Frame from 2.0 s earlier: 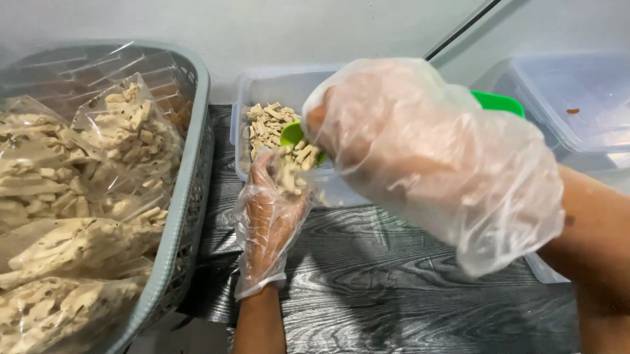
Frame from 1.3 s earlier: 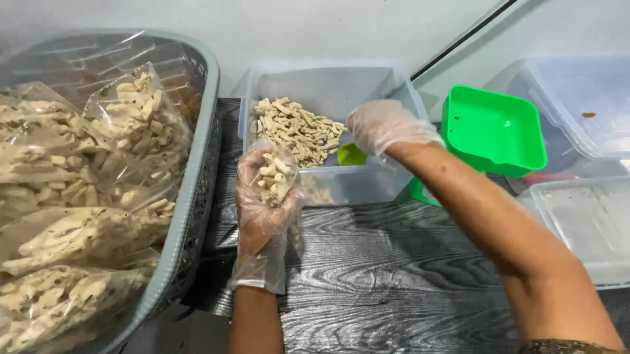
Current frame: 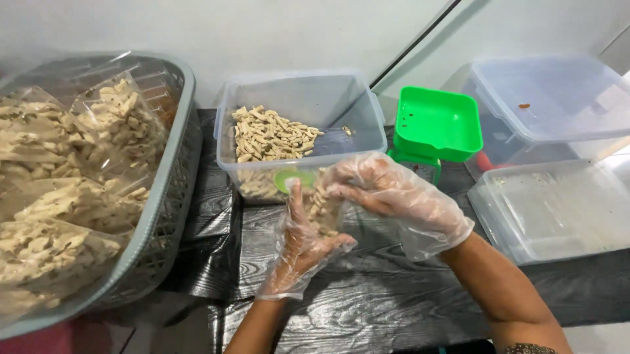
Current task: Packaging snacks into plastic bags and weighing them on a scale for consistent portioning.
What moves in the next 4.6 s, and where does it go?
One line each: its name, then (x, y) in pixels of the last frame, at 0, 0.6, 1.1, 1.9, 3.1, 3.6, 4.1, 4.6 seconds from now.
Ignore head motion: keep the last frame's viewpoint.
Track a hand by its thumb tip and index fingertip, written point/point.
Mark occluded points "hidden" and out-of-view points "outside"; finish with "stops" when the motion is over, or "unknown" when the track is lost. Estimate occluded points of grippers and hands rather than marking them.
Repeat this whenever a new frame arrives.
small clear bag of snack sticks: (323, 206) (348, 241) (338, 236) (331, 237) (343, 213) (335, 216) stops
left hand: (354, 247)/(295, 182) (357, 259)/(337, 214) (361, 255)/(342, 217) (350, 266)/(340, 229) (315, 230)/(306, 222) (304, 227)/(304, 231) (299, 223)/(304, 225) (300, 225)/(300, 222)
right hand: (328, 194)/(326, 196) (354, 229)/(353, 216) (347, 235)/(349, 228) (346, 236)/(346, 228) (366, 193)/(366, 202) (364, 192)/(357, 202) stops

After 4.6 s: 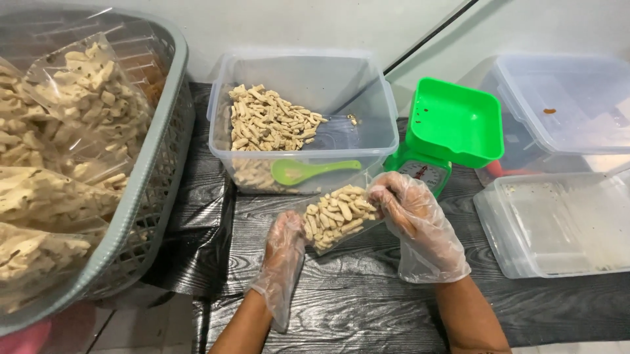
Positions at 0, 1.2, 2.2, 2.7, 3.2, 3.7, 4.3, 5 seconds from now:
lime green plastic scoop: (309, 170) (309, 170) (310, 171) (324, 143) (313, 143) (326, 130) (322, 154) (304, 166)
small clear bag of snack sticks: (340, 214) (293, 204) (310, 205) (309, 207) (306, 204) (304, 201) (303, 201) (300, 197)
left hand: (298, 216)/(298, 214) (311, 225)/(288, 196) (313, 227)/(302, 199) (314, 231)/(303, 202) (313, 229)/(300, 199) (314, 229)/(303, 199) (311, 231)/(299, 206) (309, 224)/(295, 201)
right hand: (371, 190)/(367, 200) (291, 179)/(297, 174) (328, 133)/(328, 128) (340, 143)/(343, 138) (344, 138)/(342, 137) (366, 127)/(368, 138) (357, 154)/(388, 165) (314, 146)/(322, 147)

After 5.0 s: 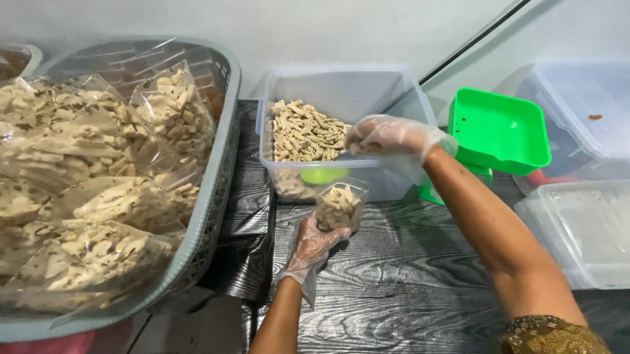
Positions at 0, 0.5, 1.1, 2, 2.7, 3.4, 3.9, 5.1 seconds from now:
small clear bag of snack sticks: (340, 206) (351, 221) (357, 226) (379, 225) (377, 224) (377, 226) (377, 238) (527, 103)
left hand: (349, 233)/(334, 211) (365, 247)/(348, 213) (379, 253)/(361, 212) (390, 250)/(382, 212) (391, 244)/(380, 208) (387, 240)/(377, 212) (380, 227)/(372, 219) (379, 235)/(373, 211)
right hand: (356, 157)/(362, 158) (373, 225)/(363, 210) (395, 228)/(379, 210) (404, 234)/(395, 211) (392, 235)/(405, 231) (391, 239)/(392, 213) (383, 235)/(393, 233) (592, 61)/(583, 69)

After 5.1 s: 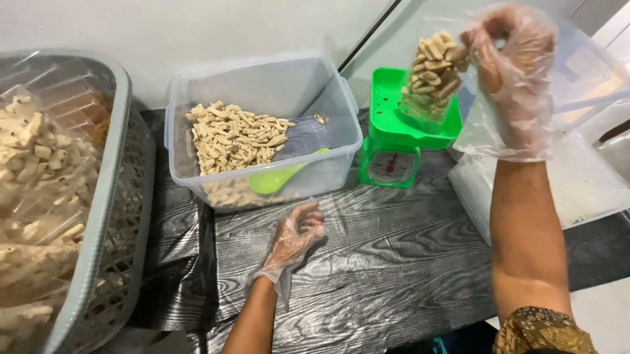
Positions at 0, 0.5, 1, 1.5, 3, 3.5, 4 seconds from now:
small clear bag of snack sticks: (432, 76) (418, 89) (419, 88) (423, 90) (328, 258) (327, 264) (323, 261)
left hand: (324, 228)/(317, 204) (323, 229)/(317, 204) (323, 229)/(317, 205) (323, 228)/(317, 204) (314, 226)/(317, 223) (316, 228)/(318, 228) (310, 218)/(311, 224)
right hand: (480, 27)/(474, 36) (453, 55)/(481, 17) (447, 69)/(465, 36) (456, 51)/(458, 59) (334, 216)/(334, 220) (328, 221)/(326, 224) (330, 219)/(331, 220)

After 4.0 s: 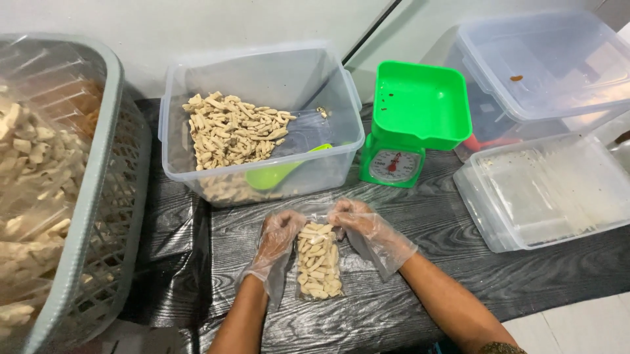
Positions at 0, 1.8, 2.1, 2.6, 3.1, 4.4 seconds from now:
small clear bag of snack sticks: (318, 260) (321, 265) (332, 251) (320, 234) (335, 260) hidden
left hand: (306, 216)/(308, 222) (306, 221)/(308, 226) (304, 213)/(308, 220) (286, 205)/(285, 200) (309, 266)/(311, 230) outside
right hand: (327, 217)/(328, 219) (325, 219)/(334, 225) (344, 208)/(340, 208) (322, 236)/(321, 204) (345, 223)/(311, 226) unknown

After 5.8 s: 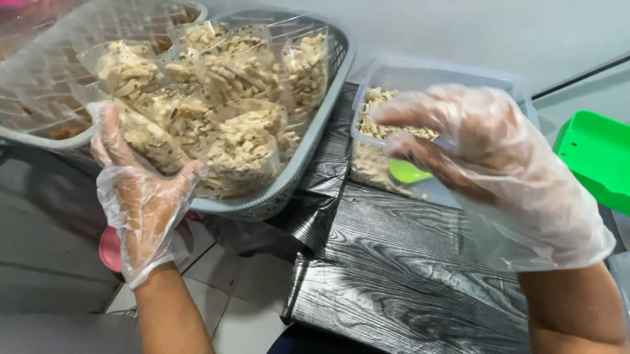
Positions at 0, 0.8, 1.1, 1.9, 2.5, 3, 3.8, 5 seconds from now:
empty clear plastic bag: hidden hidden hidden outside (586, 261) (424, 260) (445, 242) (393, 130)
left hand: (209, 160)/(105, 106) (368, 238)/(361, 207) (448, 256)/(456, 242) (440, 249)/(450, 240) (470, 286)/(488, 242) (432, 287)/(467, 250) (450, 280)/(450, 208) (414, 147)/(404, 104)
right hand: (396, 148)/(379, 119) (505, 276)/(496, 264) (570, 288)/(559, 275) outside outside/(607, 259) (471, 241)/(442, 234) (447, 272)/(447, 269) (427, 153)/(424, 150)

